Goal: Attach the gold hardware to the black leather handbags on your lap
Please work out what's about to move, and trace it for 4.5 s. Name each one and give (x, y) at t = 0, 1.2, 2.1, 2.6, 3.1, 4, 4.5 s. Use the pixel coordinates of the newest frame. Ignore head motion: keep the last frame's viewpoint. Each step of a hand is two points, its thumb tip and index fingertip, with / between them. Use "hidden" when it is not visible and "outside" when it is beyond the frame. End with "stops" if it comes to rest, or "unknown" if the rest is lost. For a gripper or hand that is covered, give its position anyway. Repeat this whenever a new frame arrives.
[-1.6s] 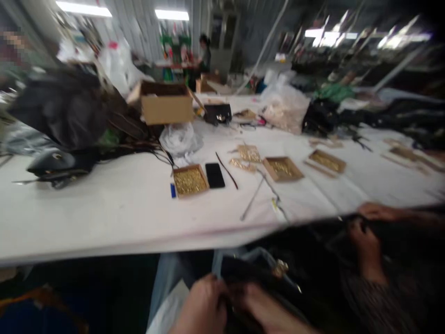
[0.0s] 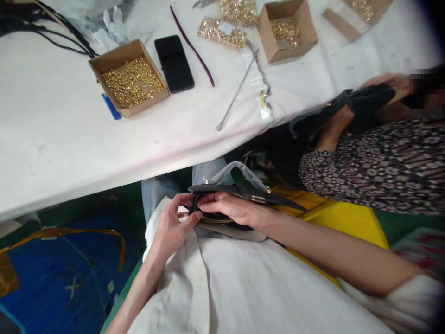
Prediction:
black leather handbag: (233, 206) (234, 209) (238, 208) (239, 198) (240, 210) (241, 208) (242, 206)
left hand: (199, 212)/(195, 198) (196, 218)/(193, 205) (193, 211)/(197, 205) (193, 208)/(192, 201) (194, 211)/(196, 205) (200, 204)/(203, 200) (202, 204)/(205, 200)
right hand: (200, 210)/(199, 210) (199, 223)/(201, 218) (211, 224)/(209, 224) (202, 209)/(202, 210) (204, 210)/(202, 212) (209, 202)/(206, 207) (209, 200)/(206, 205)

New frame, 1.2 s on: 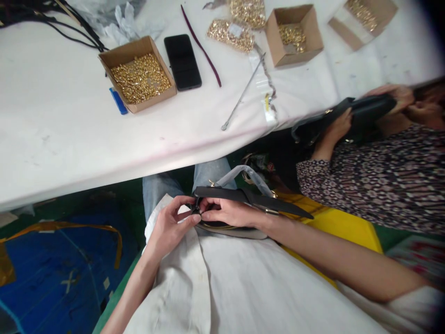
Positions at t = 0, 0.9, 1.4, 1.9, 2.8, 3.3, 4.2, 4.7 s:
black leather handbag: (236, 208) (240, 207) (241, 197) (241, 209) (243, 207) stops
left hand: (198, 215)/(195, 203) (196, 208)/(199, 202) (195, 205)/(194, 199) (196, 208)/(198, 202) (203, 201)/(205, 198) (204, 201)/(207, 197) (201, 203)/(212, 199) (217, 212)/(214, 199)
right hand: (201, 220)/(203, 215) (212, 222)/(210, 222) (204, 207)/(204, 208) (207, 208)/(205, 209) (212, 200)/(209, 205) (212, 198)/(209, 203) (209, 198)/(209, 200) (214, 201)/(214, 201)

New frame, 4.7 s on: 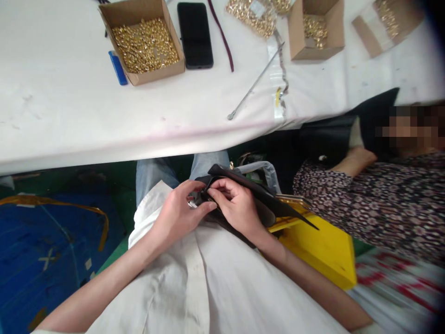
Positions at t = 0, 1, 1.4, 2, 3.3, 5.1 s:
black leather handbag: (240, 198) (237, 190) (234, 190) (234, 189) (235, 190) hidden
left hand: (213, 202)/(211, 188) (208, 203)/(209, 189) (209, 206)/(206, 192) (202, 210)/(204, 191) (202, 201)/(203, 210) unknown
right hand: (211, 190)/(211, 191) (210, 195)/(208, 190) (212, 197)/(209, 191) (213, 194)/(209, 194) (214, 198)/(208, 201) unknown

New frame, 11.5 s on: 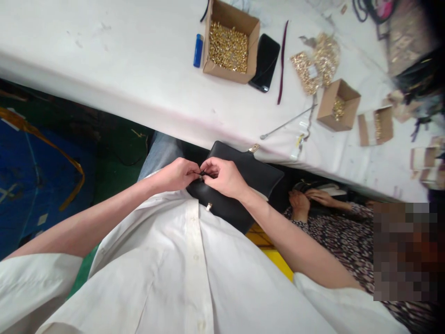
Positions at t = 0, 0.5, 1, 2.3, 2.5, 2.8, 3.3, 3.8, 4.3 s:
black leather handbag: (238, 186) (239, 187) (238, 186) (232, 188) (231, 188) (231, 189) (231, 191) (237, 193) (239, 197)
left hand: (198, 176)/(199, 181) (198, 176)/(199, 178) (197, 179)/(198, 181) (194, 186)/(193, 187) (193, 187)/(191, 188) (193, 188)/(191, 189) (194, 189)/(191, 190) (198, 189)/(200, 188) (206, 192)/(206, 190)
right hand: (206, 178)/(202, 171) (207, 180)/(201, 170) (207, 182)/(202, 173) (201, 186)/(200, 178) (200, 188)/(197, 181) (201, 188)/(195, 184) (202, 189)/(197, 184) (208, 189)/(203, 180) (213, 193)/(209, 184)

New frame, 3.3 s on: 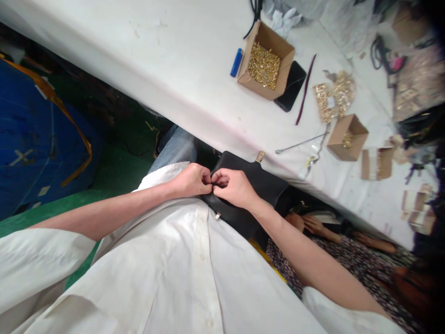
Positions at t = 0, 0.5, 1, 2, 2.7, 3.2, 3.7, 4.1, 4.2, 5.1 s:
black leather handbag: (245, 195) (252, 198) (251, 203) (249, 202) (249, 202) (250, 202) (249, 203) stops
left hand: (208, 187)/(206, 188) (214, 187)/(216, 187) (220, 192)/(220, 191) (219, 194)/(219, 193) (218, 196)/(218, 192) stops
right hand: (216, 189)/(212, 183) (223, 190)/(219, 180) (226, 194)/(223, 185) (226, 197)/(223, 190) (225, 197)/(219, 189) (224, 198)/(221, 191) (222, 197)/(224, 191) (224, 198)/(226, 192) (224, 199)/(225, 193) (222, 200)/(222, 195)

